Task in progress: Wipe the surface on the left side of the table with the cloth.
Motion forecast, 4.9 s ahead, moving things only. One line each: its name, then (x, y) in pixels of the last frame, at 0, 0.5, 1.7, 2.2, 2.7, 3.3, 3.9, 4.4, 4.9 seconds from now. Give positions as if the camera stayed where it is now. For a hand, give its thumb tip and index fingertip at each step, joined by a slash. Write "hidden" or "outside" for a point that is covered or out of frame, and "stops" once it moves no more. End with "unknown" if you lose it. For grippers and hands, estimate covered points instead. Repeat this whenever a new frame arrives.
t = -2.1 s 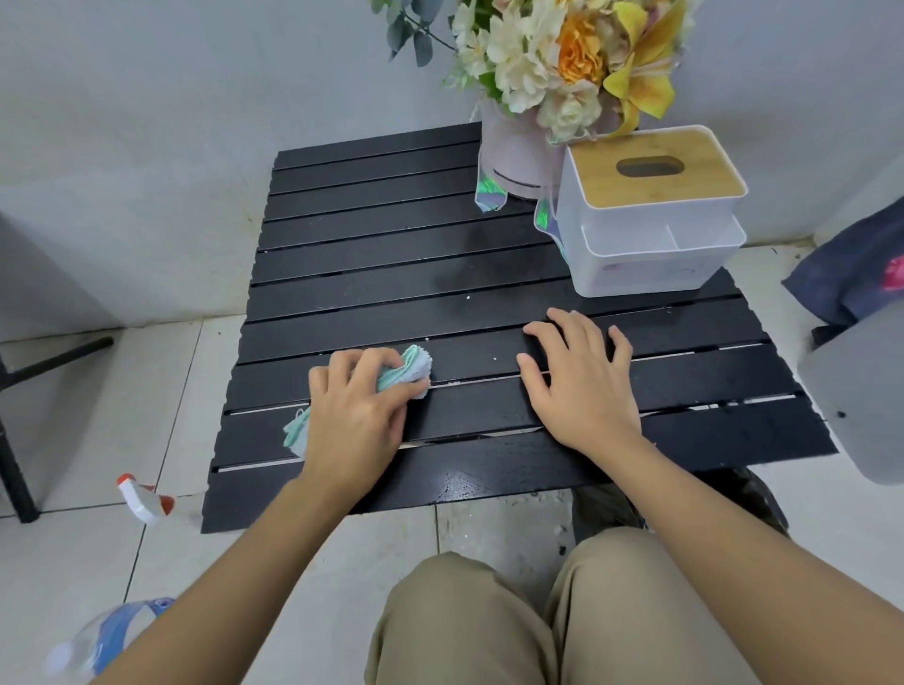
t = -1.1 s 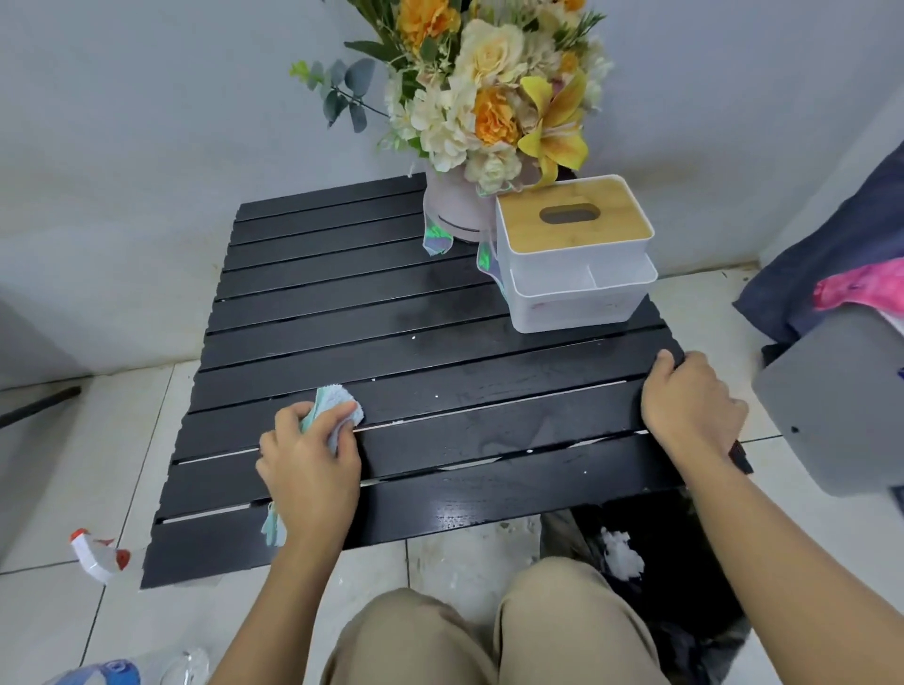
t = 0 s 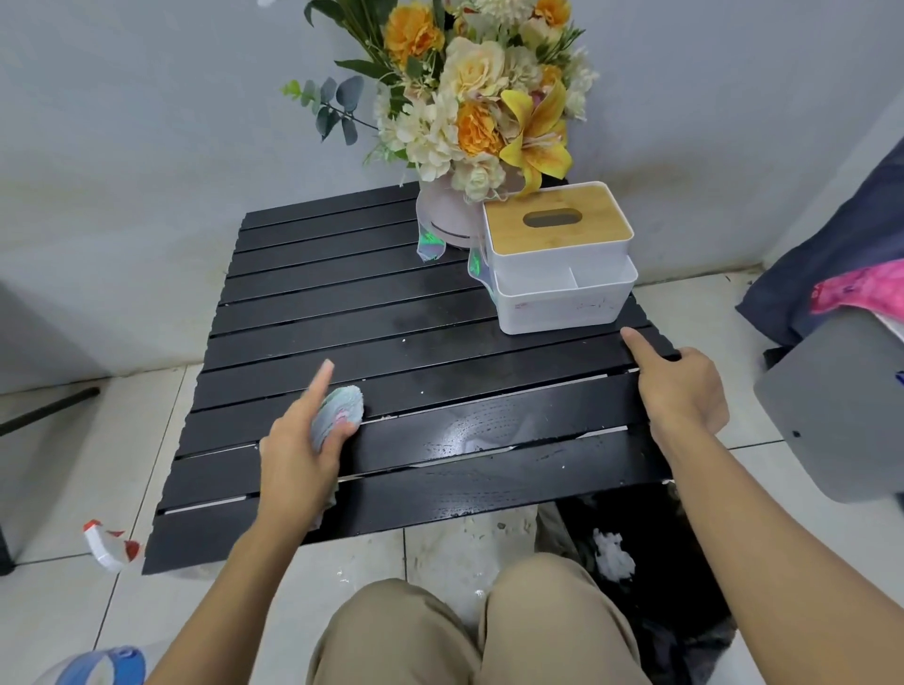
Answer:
light blue-green cloth: (331, 435) (313, 445) (405, 432) (292, 344) (304, 237) (335, 211) (302, 232) (229, 313) (235, 402)
left hand: (348, 422)/(335, 375) (332, 426)/(329, 409) (448, 406)/(441, 398) (299, 295)/(265, 271) (314, 233)/(313, 233) (347, 209)/(344, 208) (315, 238)/(316, 233) (235, 310)/(241, 302) (245, 405)/(249, 380)
right hand: (633, 322)/(652, 368) (632, 324)/(651, 369) (525, 377)/(515, 369) (414, 300)/(416, 278) (420, 300)/(431, 283) (421, 300)/(432, 284) (420, 299)/(431, 283) (443, 359)/(433, 339) (448, 395)/(456, 369)

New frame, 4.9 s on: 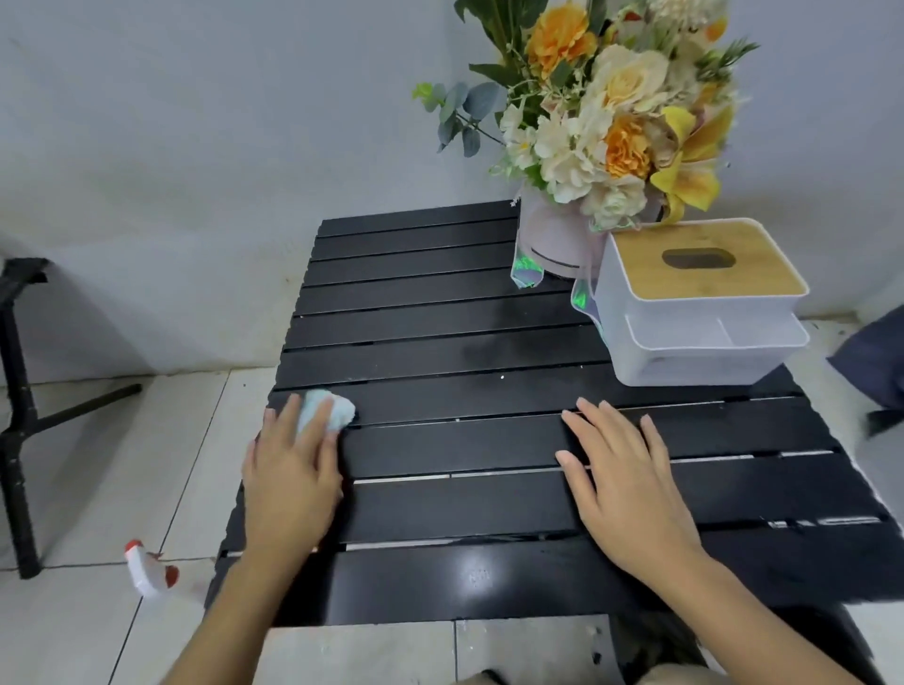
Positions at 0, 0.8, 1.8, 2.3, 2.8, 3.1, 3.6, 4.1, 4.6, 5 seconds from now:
light blue-green cloth: (314, 429) (309, 437) (617, 481) (576, 530) (583, 510) (727, 561) (418, 438) (414, 455) (401, 433) (516, 508)
left hand: (326, 435)/(327, 405) (324, 435)/(329, 423) (629, 514)/(628, 453) (585, 529)/(585, 520) (567, 520)/(585, 528) (794, 556)/(814, 559) (434, 412)/(433, 401) (432, 408)/(441, 415) (422, 381)/(408, 358) (510, 492)/(508, 459)
right hand: (569, 449)/(566, 415) (775, 493)/(780, 460) (820, 483)/(794, 447) (841, 466)/(847, 450) (830, 469)/(845, 444) (831, 469)/(845, 444) (835, 466)/(845, 442) stops

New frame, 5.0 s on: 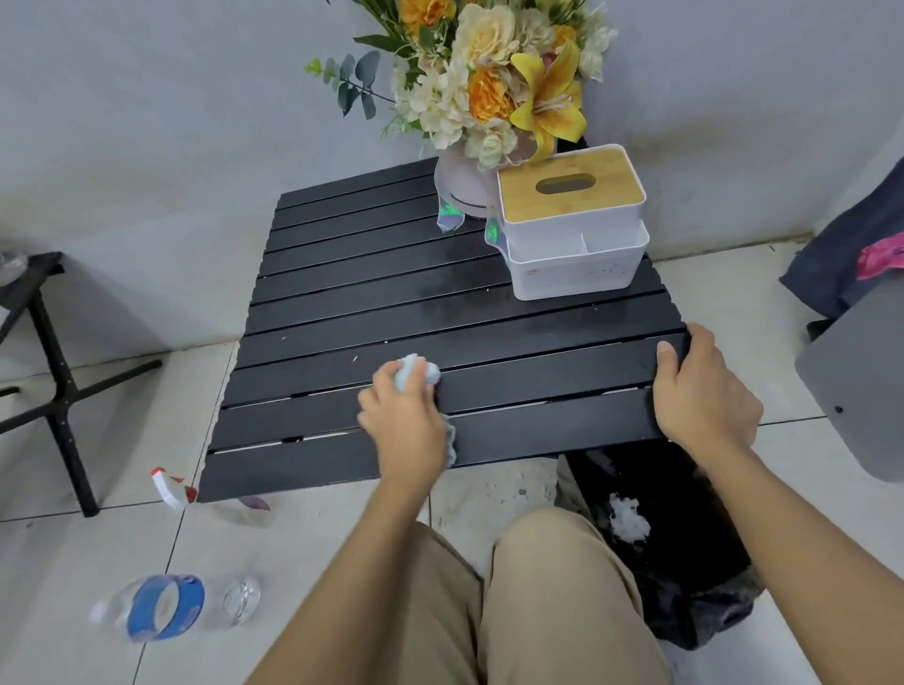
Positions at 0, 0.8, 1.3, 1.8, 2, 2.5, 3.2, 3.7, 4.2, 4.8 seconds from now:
light blue-green cloth: (424, 403) (347, 388) (371, 366) (324, 376) (352, 386) (359, 367) (326, 361) (334, 390) (507, 339) (639, 466)
left hand: (416, 389)/(418, 366) (343, 338)/(330, 318) (373, 338)/(393, 326) (336, 349)/(339, 333) (374, 359)/(378, 345) (355, 312)/(353, 305) (299, 329)/(299, 325) (321, 346)/(294, 337) (516, 337)/(509, 316) (649, 438)/(687, 420)
right hand: (672, 343)/(693, 330) (452, 338)/(463, 309) (449, 337)/(463, 312) (451, 338)/(464, 313) (450, 338)/(464, 313) (450, 337)/(464, 312) (451, 339)/(465, 315) (583, 357)/(560, 339) (666, 279)/(652, 296) (663, 281)/(646, 305)

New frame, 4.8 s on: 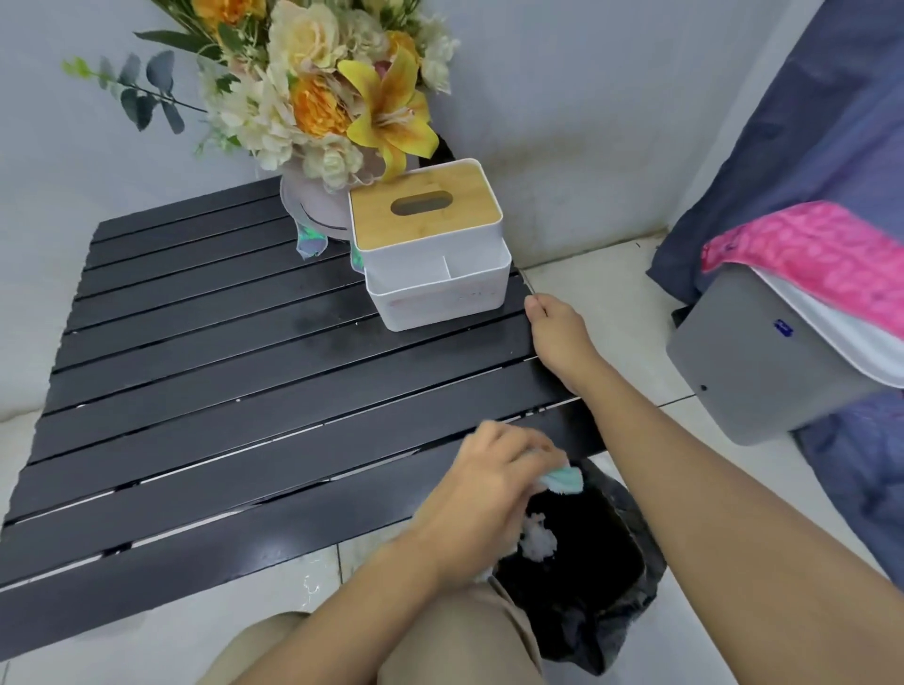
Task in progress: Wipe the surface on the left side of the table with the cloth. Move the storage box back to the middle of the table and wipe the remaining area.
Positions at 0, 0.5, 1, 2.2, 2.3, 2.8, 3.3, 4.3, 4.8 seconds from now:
light blue-green cloth: (534, 491) (499, 423) (456, 452) (456, 452) (456, 452) (456, 452) (502, 422) (402, 346) (383, 307)
white storage box with wooden lid: (429, 246) (429, 246) (434, 244) (174, 241) (180, 234) stops
left hand: (530, 476)/(564, 451) (514, 433)/(528, 400) (372, 231)/(352, 247) (92, 239)/(114, 252) (98, 234)/(127, 246) (105, 245)/(96, 256) (471, 442)/(481, 393) (393, 320)/(397, 298) (377, 272)/(374, 265)
right hand: (533, 298)/(522, 324) (533, 296)/(525, 321) (501, 231)/(520, 229) (207, 241)/(221, 220) (211, 234)/(219, 213) (264, 252)/(292, 227) (356, 279)/(351, 273) (499, 334)/(486, 305) (550, 328)/(539, 307)

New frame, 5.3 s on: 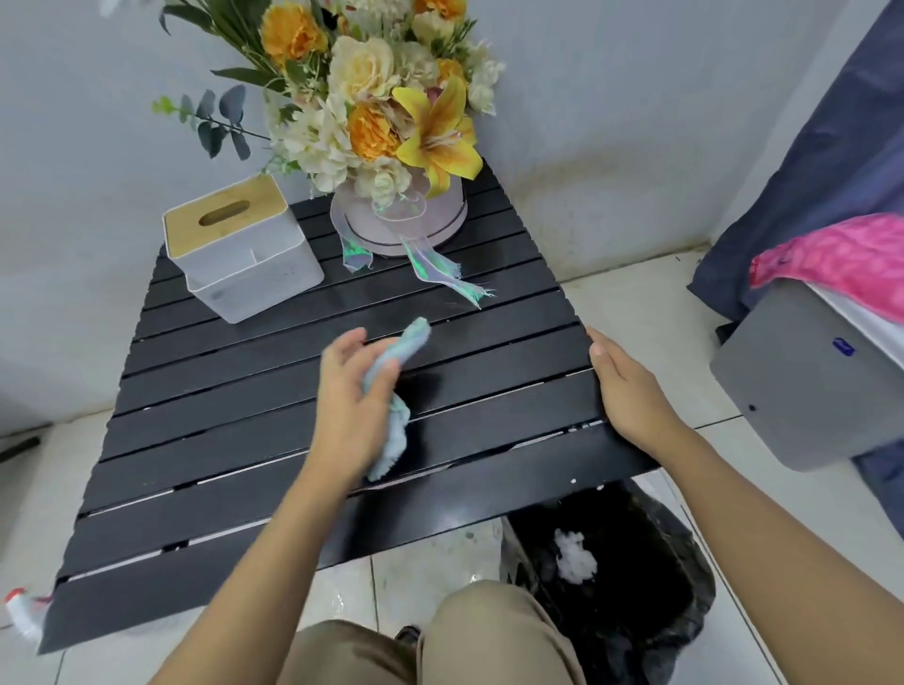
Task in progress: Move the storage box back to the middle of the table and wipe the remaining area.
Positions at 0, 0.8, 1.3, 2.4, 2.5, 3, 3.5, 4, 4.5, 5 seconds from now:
light blue-green cloth: (390, 398) (588, 499) (583, 497) (340, 391) (348, 390) (298, 433) (420, 417) (498, 494) (397, 472) (397, 472)
left hand: (389, 357)/(397, 342) (582, 514)/(606, 495) (576, 524)/(592, 492) (354, 385)/(346, 371) (351, 381)/(353, 372) (305, 395)/(316, 382) (429, 383)/(440, 365) (493, 500)/(515, 478) (347, 364)/(362, 359) (183, 272)/(186, 286)
right hand: (600, 342)/(581, 323) (598, 344)/(583, 326) (598, 342)/(582, 327) (555, 293)/(574, 331) (554, 291)/(574, 330) (556, 289)/(574, 328) (558, 298)/(559, 328) (566, 311)/(568, 324) (420, 362)/(412, 341) (300, 269)/(330, 245)

